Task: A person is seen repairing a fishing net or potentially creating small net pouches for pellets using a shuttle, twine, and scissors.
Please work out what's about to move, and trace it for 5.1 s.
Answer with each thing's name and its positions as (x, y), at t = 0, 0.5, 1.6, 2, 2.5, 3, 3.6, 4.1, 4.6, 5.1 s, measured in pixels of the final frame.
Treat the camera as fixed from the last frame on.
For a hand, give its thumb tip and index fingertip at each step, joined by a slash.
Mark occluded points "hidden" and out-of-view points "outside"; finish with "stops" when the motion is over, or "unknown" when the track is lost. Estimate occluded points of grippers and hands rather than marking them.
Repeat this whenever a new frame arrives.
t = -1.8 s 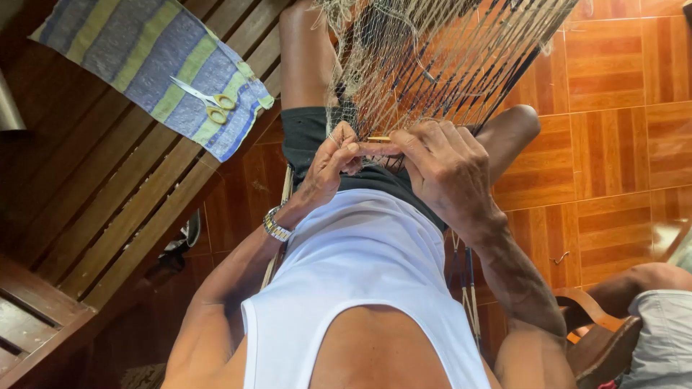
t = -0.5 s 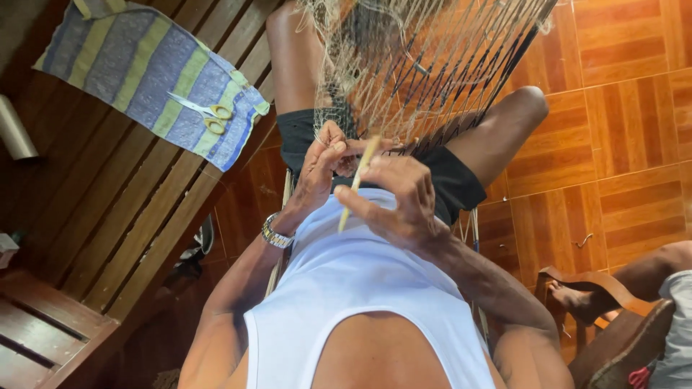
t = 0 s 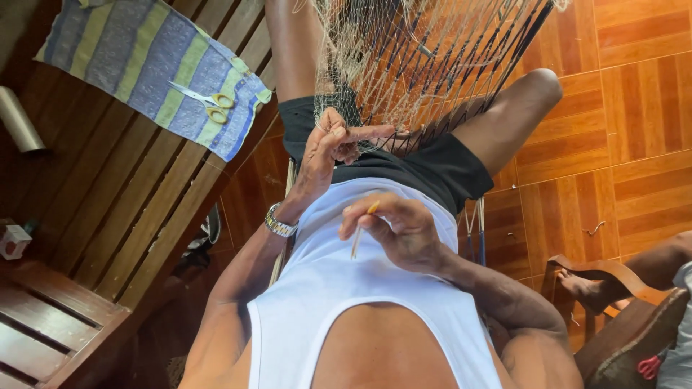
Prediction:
yellow netting shuttle: (362, 227) (389, 231) (331, 229) (387, 174) (374, 128) (365, 141) (353, 154) (416, 179) (478, 170) (432, 188)
fine mesh fishing net: (341, 59) (335, 59) (336, 53) (336, 62) (338, 64) (336, 69) (340, 69) (343, 70) (343, 70) (340, 75)
left hand: (343, 129)/(339, 136) (340, 129)/(337, 135) (356, 145)/(331, 134) (355, 136)/(334, 135) (356, 138)/(338, 138) (359, 140)/(342, 139) (361, 148)/(343, 145) (364, 145)/(340, 143) (354, 148)/(334, 142) (363, 147)/(344, 140)
right hand: (361, 220)/(345, 218) (381, 212)/(362, 219) (339, 232)/(331, 252) (392, 183)/(371, 166) (393, 131)/(385, 128) (382, 134)/(374, 134) (366, 152)/(357, 145) (407, 188)/(427, 184) (436, 161)/(446, 145) (409, 186)/(397, 188)

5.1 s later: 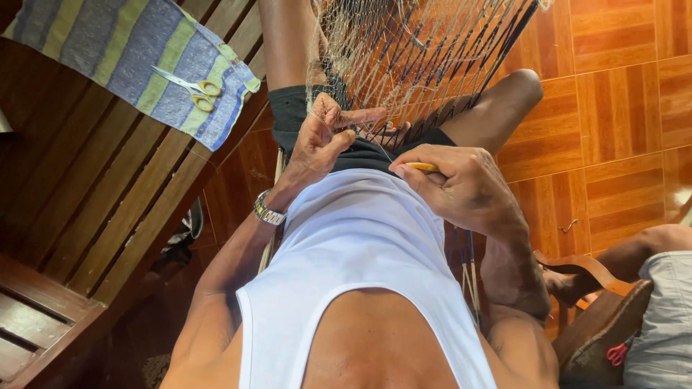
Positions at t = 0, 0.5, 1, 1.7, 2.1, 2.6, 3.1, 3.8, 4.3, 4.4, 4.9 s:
yellow netting shuttle: (426, 168) (460, 175) (423, 197) (372, 203) (405, 154) (369, 148) (296, 223) (183, 328) (417, 138) (403, 122) (374, 125)
fine mesh fishing net: (336, 52) (337, 52) (342, 52) (345, 51) (339, 51) (330, 49) (337, 50) (348, 43) (336, 46) (334, 48) (345, 47)
left hand: (357, 128)/(339, 119) (364, 124)/(344, 122) (368, 128)/(352, 130) (346, 111)/(348, 123) (335, 106)/(351, 121) (328, 105)/(341, 121) (353, 132)/(333, 123) (365, 123)/(346, 120) (330, 104)/(353, 116) (332, 104)/(348, 118) (335, 109)/(344, 121)
right hand: (403, 165)/(391, 167) (418, 168)/(406, 166) (384, 181)/(368, 175) (346, 189)/(325, 163) (402, 167)/(386, 132) (381, 165)/(364, 156) (316, 230)/(291, 225) (215, 325)/(170, 331) (415, 151)/(399, 128) (405, 138)/(407, 108) (383, 131)/(373, 120)

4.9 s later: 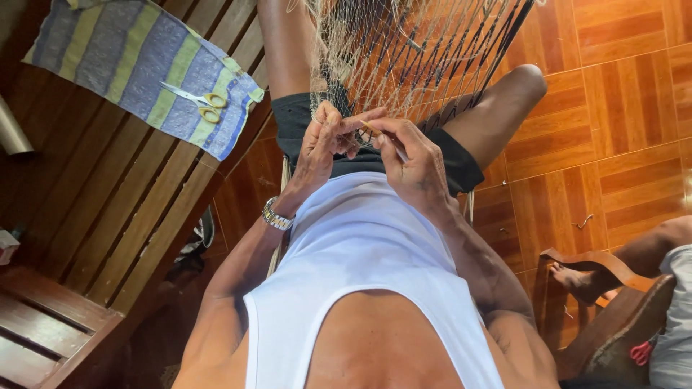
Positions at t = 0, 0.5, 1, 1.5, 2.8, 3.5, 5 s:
yellow netting shuttle: (371, 129) (364, 131) (364, 129) (361, 136) (478, 101) (443, 106) (476, 107)
left hand: (333, 115)/(342, 126) (336, 120)/(343, 132) (340, 122)/(346, 134) (337, 120)/(343, 133) (346, 131)/(337, 138) (348, 135)/(335, 136) (350, 124)/(343, 131)
right hand: (380, 134)/(369, 124) (373, 134)/(365, 129) (377, 134)/(367, 125) (376, 135)/(364, 127) (451, 93)/(450, 95) (413, 117)/(409, 123) (425, 111)/(422, 119)

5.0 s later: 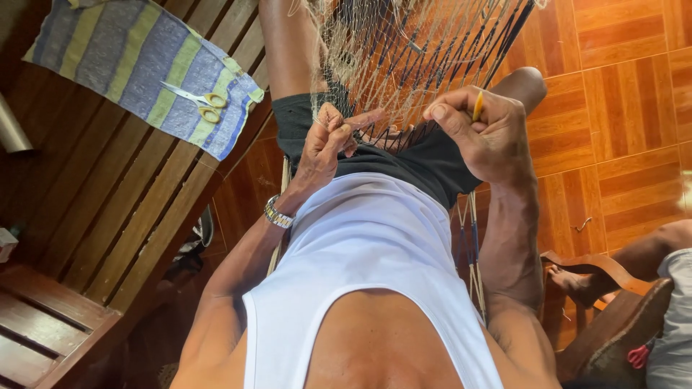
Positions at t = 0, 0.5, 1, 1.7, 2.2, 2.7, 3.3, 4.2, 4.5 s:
yellow netting shuttle: (478, 107) (484, 116) (444, 131) (374, 184) (365, 125) (368, 132) (363, 129) (373, 209) (383, 175)
left hand: (352, 123)/(344, 130) (355, 120)/(341, 126) (332, 112)/(319, 121) (354, 117)/(330, 123) (329, 111)/(356, 109) (332, 115)/(338, 129) (330, 117)/(335, 125) (330, 120)/(328, 119) (336, 123)/(325, 118)
right hand: (427, 111)/(424, 118) (430, 119)/(427, 126) (411, 137)/(408, 140) (351, 189)/(337, 176) (375, 135)/(364, 121) (369, 134)/(365, 127) (370, 132)/(363, 124) (340, 198)/(329, 198) (347, 165)/(345, 146)

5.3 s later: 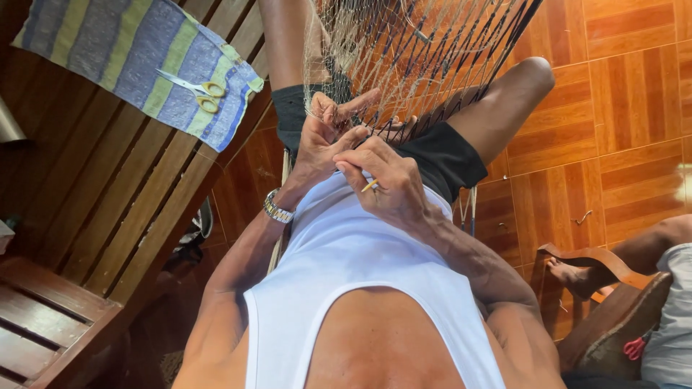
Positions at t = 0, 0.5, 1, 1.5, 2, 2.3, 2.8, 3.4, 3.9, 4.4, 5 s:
yellow netting shuttle: (371, 185) (386, 140) (378, 127) (373, 130) (361, 127) (353, 128) (439, 105) (494, 147) (452, 143) (477, 101) (494, 115)
left hand: (367, 125)/(335, 120) (334, 116)/(363, 110) (336, 115)/(360, 121) (336, 115)/(344, 127) (341, 124)/(345, 135) (349, 130)/(355, 141) (351, 136)/(338, 139) (352, 139)/(338, 134) (352, 130)/(332, 132) (354, 127)/(332, 130) (351, 117)/(347, 135)
right hand: (340, 161)/(333, 158) (369, 158)/(376, 124) (382, 130)/(376, 118) (376, 131)/(372, 127) (369, 132)/(362, 117) (354, 141)/(351, 113) (469, 103)/(463, 97) (464, 111)/(440, 98) (414, 134)/(422, 121) (419, 95)/(420, 97) (430, 106)/(429, 110)

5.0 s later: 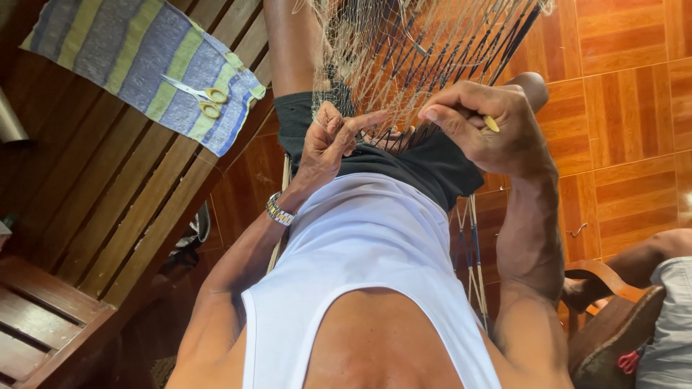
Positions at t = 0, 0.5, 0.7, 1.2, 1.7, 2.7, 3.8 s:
yellow netting shuttle: (490, 123) (444, 124) (427, 134) (348, 170) (342, 160) (332, 143) (341, 143)
fine mesh fishing net: (339, 54) (327, 47) (328, 48) (298, 39) (287, 27) (285, 28) (276, 26)
left hand: (352, 123)/(347, 141) (332, 108)/(318, 117) (338, 112)/(321, 118) (325, 98)/(299, 101) (331, 80)/(296, 83) (313, 73)/(282, 83) (295, 70)/(281, 94)
right hand: (428, 113)/(427, 116) (407, 121)/(396, 132) (398, 126)/(387, 131) (350, 171)/(334, 164) (313, 177)/(310, 169) (358, 135)/(358, 138) (216, 128)/(197, 106)

